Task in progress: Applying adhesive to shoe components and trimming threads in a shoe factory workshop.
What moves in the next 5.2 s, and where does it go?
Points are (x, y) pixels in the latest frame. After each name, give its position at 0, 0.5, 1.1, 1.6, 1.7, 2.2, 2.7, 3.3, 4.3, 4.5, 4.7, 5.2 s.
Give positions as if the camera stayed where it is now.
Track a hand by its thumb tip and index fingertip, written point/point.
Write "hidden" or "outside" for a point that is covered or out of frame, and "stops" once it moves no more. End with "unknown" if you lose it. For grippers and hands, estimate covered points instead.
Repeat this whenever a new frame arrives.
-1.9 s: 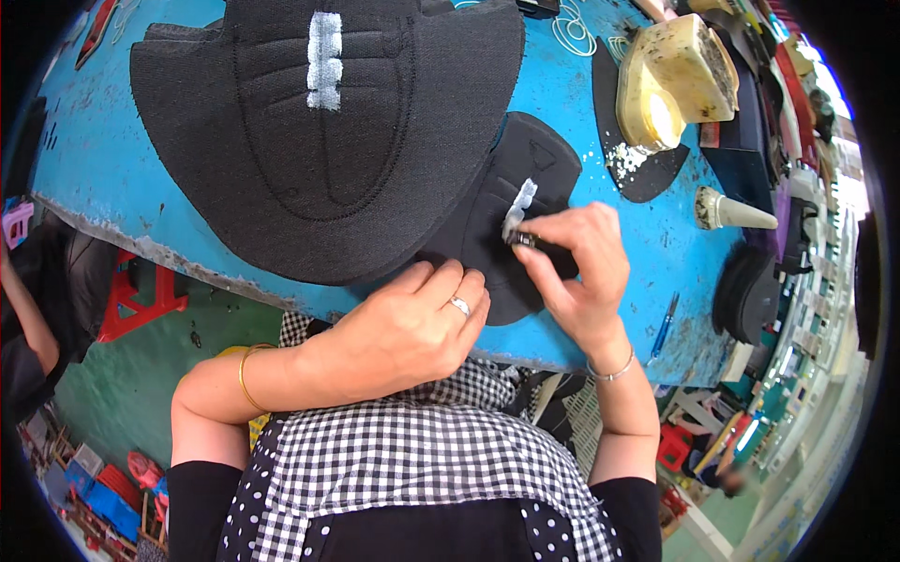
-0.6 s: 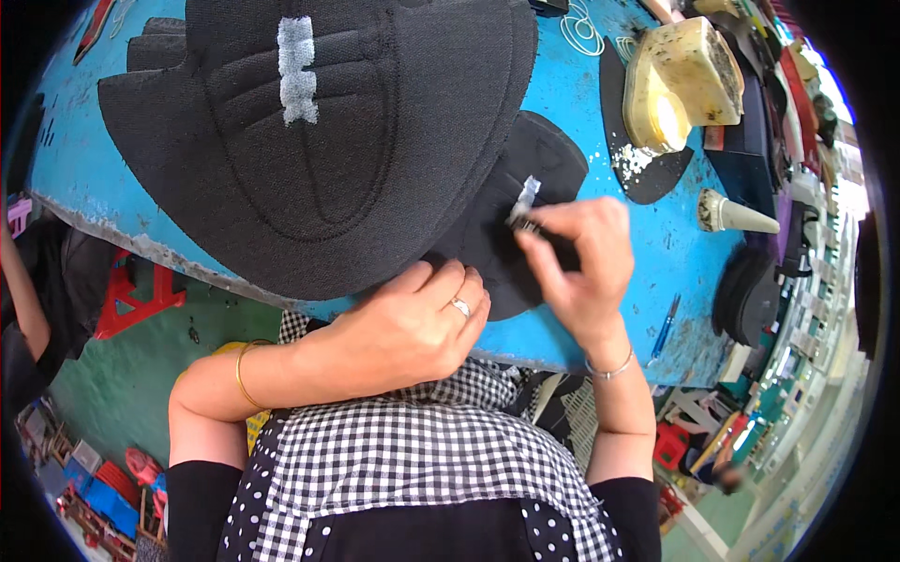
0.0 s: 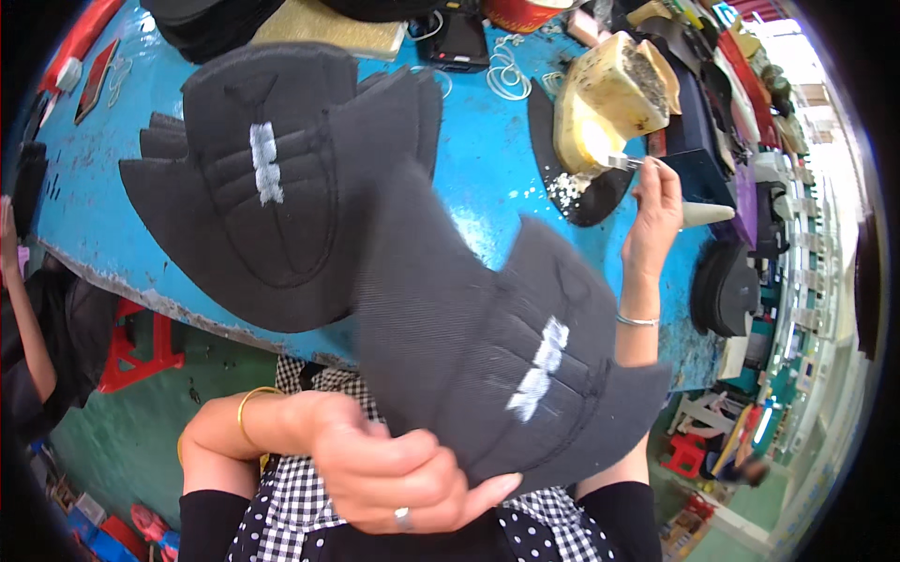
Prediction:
small metal glue brush: (620, 162) (598, 139) (596, 140) hidden hidden hidden hidden hidden hidden hidden hidden hidden
black fabric shoe upper: (513, 358) (296, 183) (296, 183) (263, 172) (252, 170) (261, 155) (244, 222) (273, 292) hidden hidden hidden hidden
stack of black shoe uppers: (267, 183) (267, 183) (267, 183) (267, 178) (258, 174) (264, 167) (256, 158) (282, 190) (138, 134) (111, 160) stops
left hand: (451, 440)/(491, 466) (299, 350)/(280, 320) (211, 312)/(161, 275) (164, 250)/(162, 212) (175, 239)/(184, 200) (204, 198)/(181, 141) (214, 244)/(186, 156) (249, 282)/(133, 175) (93, 145)/(104, 128) (75, 211)/(70, 186) (247, 337)/(243, 313) (438, 427)/(450, 404)
right hand: (645, 164)/(642, 159) (592, 139)/(605, 145) (594, 178)/(615, 162) (345, 172)/(394, 114) (336, 163)/(390, 107) (355, 125)/(346, 139) (344, 219)/(358, 138) (371, 283)/(377, 184) (373, 170)/(375, 177) (444, 416)/(451, 416) (451, 435)/(450, 423) (488, 461)/(479, 453)

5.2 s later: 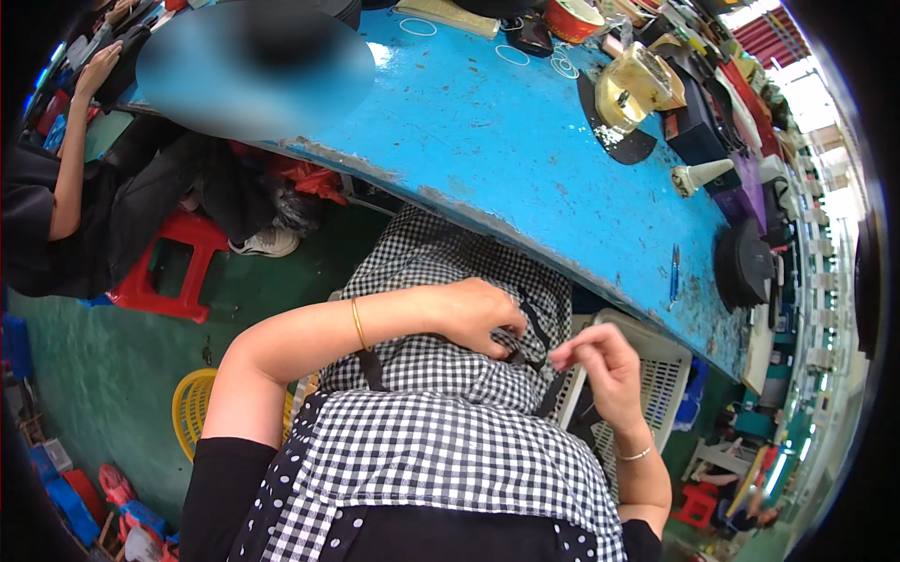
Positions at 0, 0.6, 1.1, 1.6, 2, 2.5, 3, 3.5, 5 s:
bundle of black ribbon: hidden hidden hidden (627, 226) (476, 128) (504, 113) (534, 105) (482, 129) (385, 248)
yellow plastic basket: (211, 410) (211, 410) (211, 410) (211, 410) (211, 410) (252, 443) (241, 421) (223, 371) (223, 371)
left hand: (499, 350)/(511, 329) (487, 289)/(515, 281) (469, 301)/(483, 298) (474, 297)/(490, 284) (297, 279)/(297, 267) (288, 381)/(273, 377) (286, 364)/(280, 346) (308, 276)/(311, 257) (286, 172)/(289, 149)
right hand: (562, 357)/(553, 346) (492, 340)/(490, 333) (526, 378)/(519, 368) (636, 248)/(642, 181) (487, 122)/(481, 92) (510, 104)/(509, 94) (541, 96)/(535, 90) (494, 119)/(490, 104) (767, 344)/(756, 355)

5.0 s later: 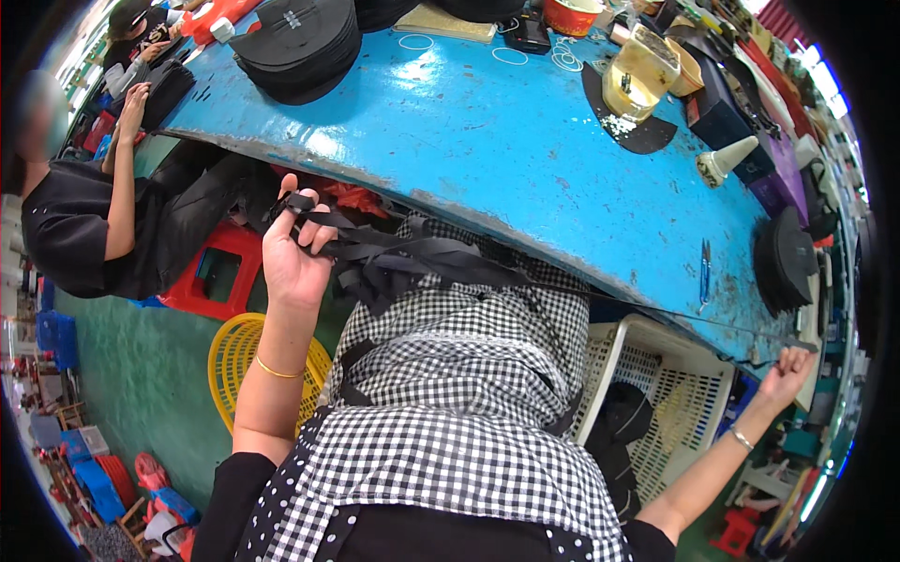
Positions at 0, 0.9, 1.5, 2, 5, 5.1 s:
bundle of black ribbon: (380, 264) (453, 282) (506, 277) (476, 286) (502, 278) (477, 283)
left hand: (287, 197)/(286, 177) (554, 359)/(594, 310) (462, 270)/(503, 244) (468, 279)/(477, 285) (467, 313)/(483, 292) (456, 310)/(478, 286)

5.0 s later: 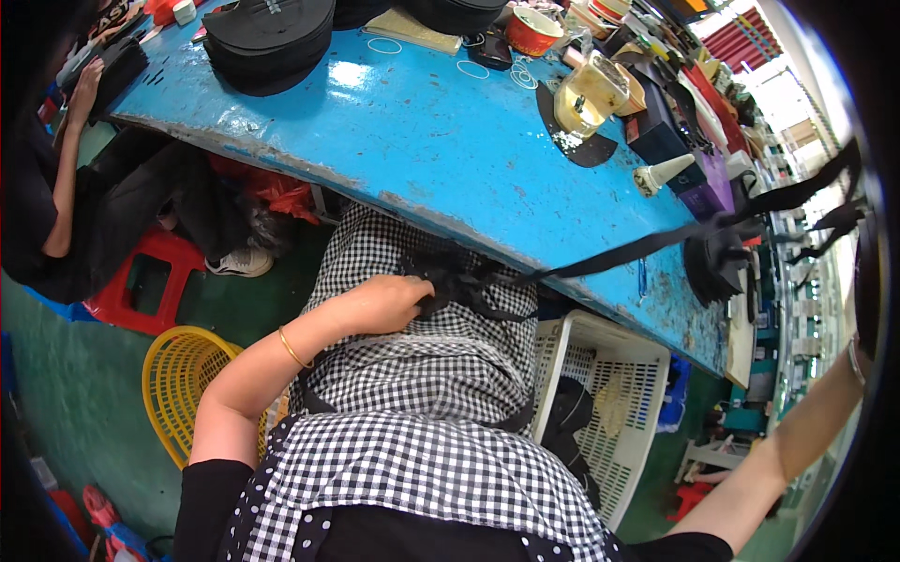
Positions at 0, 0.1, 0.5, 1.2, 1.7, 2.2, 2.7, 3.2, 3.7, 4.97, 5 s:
bundle of black ribbon: (450, 281) (448, 281) (570, 273) (485, 273) (535, 236) (552, 269) (474, 208) (445, 215) (452, 216) (439, 340) (442, 337)
stack of black shoe uppers: (714, 263) (714, 263) (714, 263) (714, 263) (714, 263) (714, 263) (714, 263) (716, 251) (715, 241) (486, 167) (482, 164)
black fabric shoe upper: hidden hidden hidden hidden hidden hidden (727, 258) (727, 248) (727, 243) (500, 151) (497, 145)
left hand: (417, 316)/(431, 295) (408, 313)/(429, 288) (536, 283)/(546, 284) (399, 222)/(365, 239) (483, 150)/(445, 164) (519, 245)/(547, 211) (475, 229)/(472, 230) (444, 229)/(442, 227) (454, 231)/(452, 229) (426, 341)/(422, 352) (440, 346)/(435, 357)

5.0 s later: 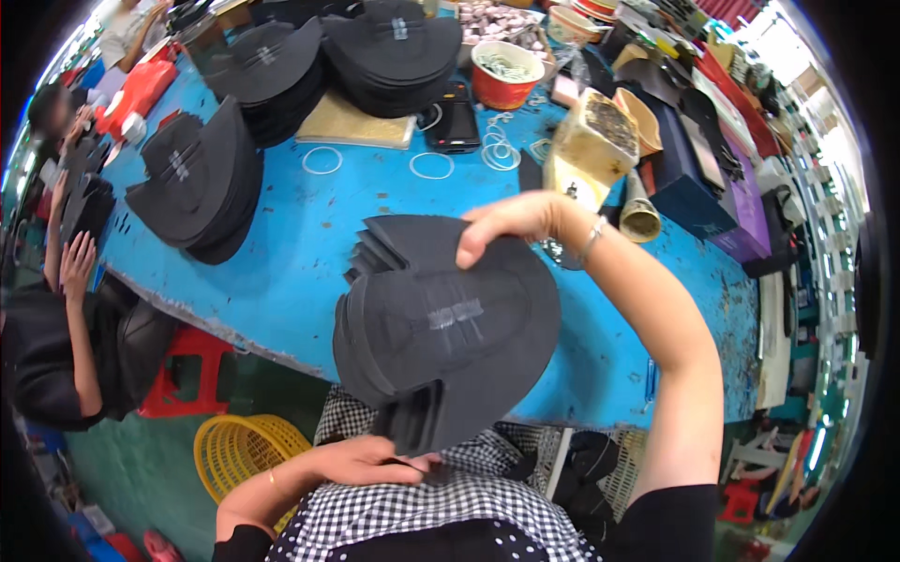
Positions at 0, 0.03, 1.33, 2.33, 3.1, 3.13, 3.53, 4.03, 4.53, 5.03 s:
bundle of black ribbon: (419, 468) (419, 472) (301, 286) (341, 304) (290, 339) (290, 338) (289, 338) (326, 325) (334, 322) (334, 296)
stack of black shoe uppers: (447, 323) (443, 321) (425, 319) (473, 344) stops
off-white plastic cone: (638, 211) (638, 211) (638, 211) (638, 211) (647, 183) (644, 182) (647, 183) (644, 165) stops
black fabric shoe upper: (454, 318) (449, 313) (440, 288) (480, 343) stops
left hand: (405, 475)/(408, 474) (413, 484)/(415, 484) (404, 197)/(408, 207) (338, 298)/(348, 313) (342, 312)/(337, 318) (341, 312)/(337, 318) (343, 314)/(339, 319) (349, 317)/(344, 321) (354, 315)/(348, 320) (321, 312)/(320, 304)
right hand: (470, 275)/(454, 280) (455, 265)/(438, 269) (479, 363)/(438, 365) (601, 312)/(585, 294) (627, 191)/(649, 176) (625, 190)/(647, 176) (627, 189)/(648, 180) (605, 227)/(631, 201) (598, 161)/(609, 116) (652, 277)/(663, 259)

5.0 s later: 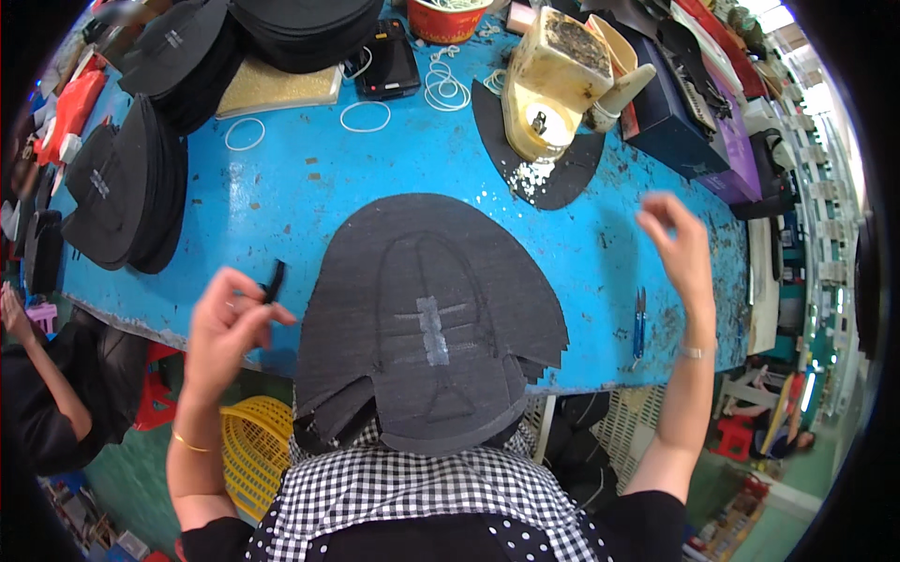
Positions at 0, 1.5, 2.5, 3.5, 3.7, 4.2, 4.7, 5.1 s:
bundle of black ribbon: (274, 284) (273, 335) (276, 337) (258, 295) (242, 278) (277, 329) (277, 331) (275, 323)
blue thread snips: (640, 325) (551, 322) (512, 326) (387, 342) (455, 284) (667, 325) (506, 356) (496, 319)
black fabric shoe upper: (432, 329) (432, 329) (432, 329) (406, 300) (400, 325) (544, 270) stops
left hand: (264, 305)/(260, 297) (440, 344)/(441, 328) (427, 293)/(429, 281) (409, 202)/(414, 194) (363, 114)/(381, 113) (443, 335)/(443, 319) (429, 312)/(420, 285) (427, 294)/(423, 282)
right hand: (638, 223)/(649, 201) (527, 336)/(537, 326) (499, 342)/(506, 327) (426, 357)/(420, 317) (463, 308)/(463, 277) (667, 320)/(656, 323) (516, 353)/(525, 344) (505, 326)/(510, 308)

